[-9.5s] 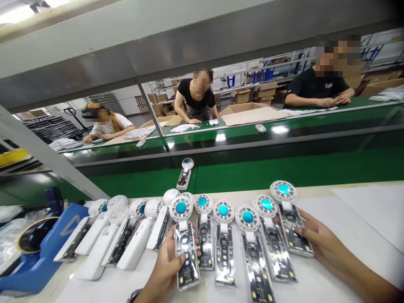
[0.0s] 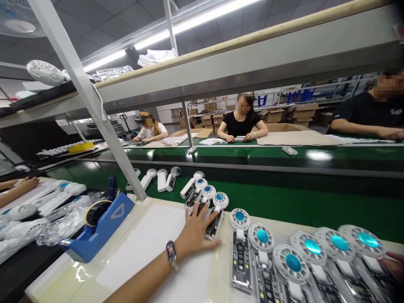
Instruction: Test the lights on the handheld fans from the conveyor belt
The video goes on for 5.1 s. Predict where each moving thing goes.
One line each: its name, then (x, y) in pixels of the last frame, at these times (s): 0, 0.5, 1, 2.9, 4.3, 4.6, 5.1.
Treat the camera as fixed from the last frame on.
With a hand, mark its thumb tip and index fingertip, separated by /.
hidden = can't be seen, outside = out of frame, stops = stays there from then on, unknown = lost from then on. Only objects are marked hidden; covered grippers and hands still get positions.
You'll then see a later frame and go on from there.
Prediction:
handheld fan with clear handle: (241, 250) (241, 250) hidden (234, 181) stops
handheld fan with clear handle: (377, 265) (385, 277) (383, 259) outside (371, 203) stops
handheld fan with clear handle: (265, 269) (265, 269) hidden (247, 190) stops
handheld fan with clear handle: (295, 284) (295, 284) hidden (261, 190) stops
handheld fan with clear handle: (322, 274) (322, 274) (321, 262) outside (325, 194) stops
handheld fan with clear handle: (349, 271) (349, 271) (352, 262) outside (345, 200) stops
group of three handheld fans: (205, 205) (213, 182) (160, 173) stops
handheld fan with clear handle: hidden outside outside outside (358, 195) (336, 227) (256, 214)
left hand: (222, 246)/(219, 212) (229, 205)/(226, 190) unknown

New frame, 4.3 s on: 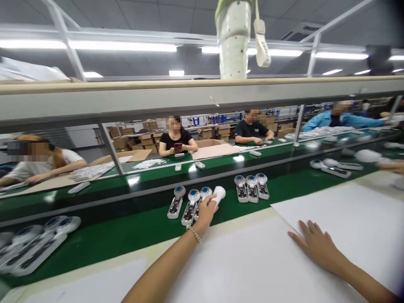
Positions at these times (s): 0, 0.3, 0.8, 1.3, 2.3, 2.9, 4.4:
handheld fan with clear handle: (215, 200) (179, 241) (128, 258) (133, 254) (136, 256) (140, 255) (211, 202)
left hand: (216, 204)/(219, 198) (211, 270)/(208, 233) (171, 258)/(173, 234) (169, 256)/(169, 231) (171, 258)/(175, 231) (172, 259)/(175, 231) (174, 266)/(178, 243)
right hand: (289, 233)/(298, 221) (216, 227)/(210, 225) (177, 253)/(177, 245) (177, 260)/(178, 244) (178, 273)/(176, 245) (179, 273)/(176, 244) (231, 207)/(235, 198)

